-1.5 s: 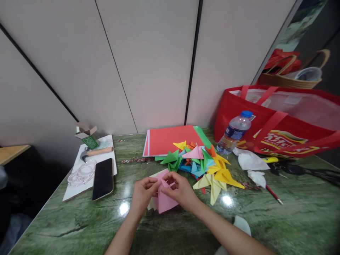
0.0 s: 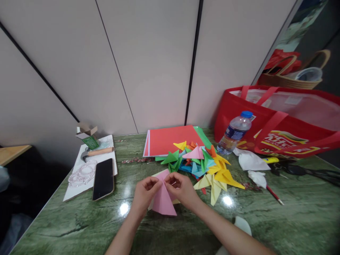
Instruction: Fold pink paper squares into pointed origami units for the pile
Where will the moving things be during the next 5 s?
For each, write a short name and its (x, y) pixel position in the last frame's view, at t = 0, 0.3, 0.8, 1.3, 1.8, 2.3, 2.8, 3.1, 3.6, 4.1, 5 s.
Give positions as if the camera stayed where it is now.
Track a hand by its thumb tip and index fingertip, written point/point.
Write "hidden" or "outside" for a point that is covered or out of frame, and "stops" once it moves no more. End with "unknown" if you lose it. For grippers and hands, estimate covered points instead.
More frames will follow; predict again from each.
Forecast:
left hand: (163, 183)/(161, 185) (163, 183)/(161, 186) (164, 184)/(162, 184) (162, 181)/(167, 185) (163, 181)/(164, 182) (164, 182)/(163, 185) (163, 183)/(161, 189) (165, 184)/(160, 190) (166, 189)/(162, 188) (166, 185)/(162, 193) (168, 187)/(160, 196)

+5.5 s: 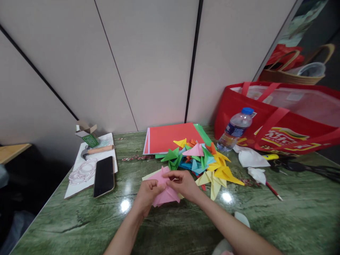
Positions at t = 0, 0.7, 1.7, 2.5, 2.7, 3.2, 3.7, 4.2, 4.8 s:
pink origami unit: (166, 191) (172, 195) (173, 197) (169, 195) (163, 189) (163, 190) (163, 187) (165, 176) (166, 176)
left hand: (168, 185)/(158, 193) (173, 190)/(161, 197) (174, 191)/(163, 197) (174, 191)/(164, 198) (168, 185)/(167, 190) (170, 188)/(166, 193) (169, 185)/(169, 192) (169, 183)/(169, 180) (171, 186)/(170, 181)
right hand: (166, 183)/(162, 178) (168, 179)/(171, 179) (165, 181)/(169, 181) (170, 171)/(166, 170) (169, 187)/(167, 183) (170, 190)/(168, 186) (169, 189)/(172, 182) (170, 179)/(173, 177) (172, 177)/(166, 175)

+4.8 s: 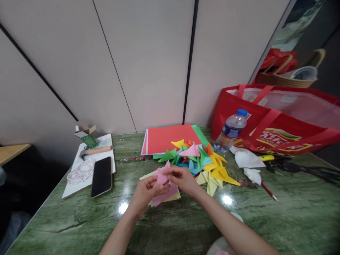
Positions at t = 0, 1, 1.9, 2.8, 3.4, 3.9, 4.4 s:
pink origami unit: (162, 176) (161, 176) (161, 175) (161, 184) stops
left hand: (166, 185)/(166, 181) (163, 184)/(165, 179) (158, 176)/(166, 175) (165, 183)/(164, 176) (160, 179)/(161, 176) (162, 179)/(163, 176) (158, 177)/(157, 168)
right hand: (168, 177)/(162, 175) (166, 180)/(163, 173) (169, 172)/(166, 169) (162, 197)/(160, 184) (166, 174)/(167, 170) (168, 174)/(166, 169) (168, 178)/(164, 172)

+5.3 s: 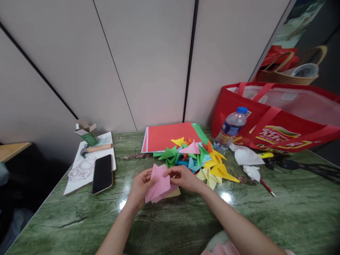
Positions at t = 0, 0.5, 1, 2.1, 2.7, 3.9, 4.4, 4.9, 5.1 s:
pink origami unit: (159, 183) (158, 182) (160, 183) (160, 188) (164, 187) (164, 189) (163, 187) (161, 188) (160, 189)
left hand: (160, 178)/(159, 169) (164, 181)/(165, 172) (161, 178)/(160, 171) (168, 186)/(166, 183) (162, 178)/(158, 170) (161, 179)/(164, 176) (161, 178)/(163, 174) (162, 180)/(161, 172) (162, 179)/(158, 178)
right hand: (168, 181)/(163, 179) (165, 179)/(167, 174) (170, 180)/(166, 178) (163, 180)/(160, 171) (165, 178)/(166, 175) (165, 179)/(164, 175) (166, 178)/(164, 174) (163, 181)/(163, 175) (162, 182)/(160, 174)

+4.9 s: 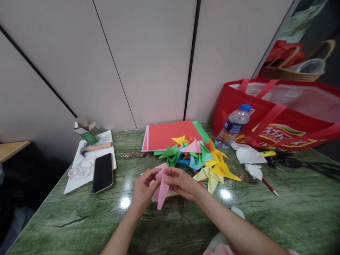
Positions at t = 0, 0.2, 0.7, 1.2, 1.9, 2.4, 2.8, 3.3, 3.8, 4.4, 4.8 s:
pink origami unit: (163, 188) (162, 189) (160, 188) (164, 182) (163, 172) (159, 171) (158, 173) (161, 173) (160, 175) (158, 171) (160, 173)
left hand: (163, 179)/(162, 171) (163, 178)/(159, 177) (161, 178)/(161, 177) (163, 181)/(163, 175) (158, 173)/(157, 169) (156, 171)/(157, 175) (158, 174)/(157, 174) (162, 178)/(160, 175) (164, 180)/(162, 176) (158, 174)/(155, 171) (161, 178)/(158, 173)
right hand: (165, 181)/(164, 174) (163, 181)/(161, 173) (162, 181)/(162, 176) (165, 174)/(167, 173) (171, 172)/(168, 172) (163, 183)/(162, 178) (162, 180)/(162, 179) (163, 179)/(164, 170) (164, 176)/(171, 179) (164, 175)/(164, 169) (165, 173)/(166, 173)

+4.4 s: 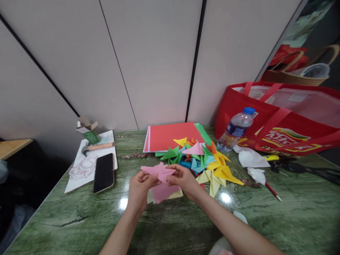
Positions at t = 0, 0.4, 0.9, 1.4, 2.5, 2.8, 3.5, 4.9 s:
pink origami unit: (160, 172) (162, 174) (165, 174) (168, 171) (174, 161) (171, 157) (174, 156) (174, 156)
left hand: (160, 175)/(157, 173) (163, 179)/(160, 175) (167, 182)/(166, 185) (169, 180)/(169, 187) (170, 183)/(169, 193) (165, 190)/(165, 186) (162, 202)/(168, 183) (155, 203)/(158, 179)
right hand: (166, 177)/(166, 170) (167, 175)/(167, 175) (167, 174)/(170, 173) (167, 172)/(172, 176) (167, 172)/(168, 179) (170, 170)/(171, 172) (173, 175)/(167, 176) (172, 186)/(167, 173)

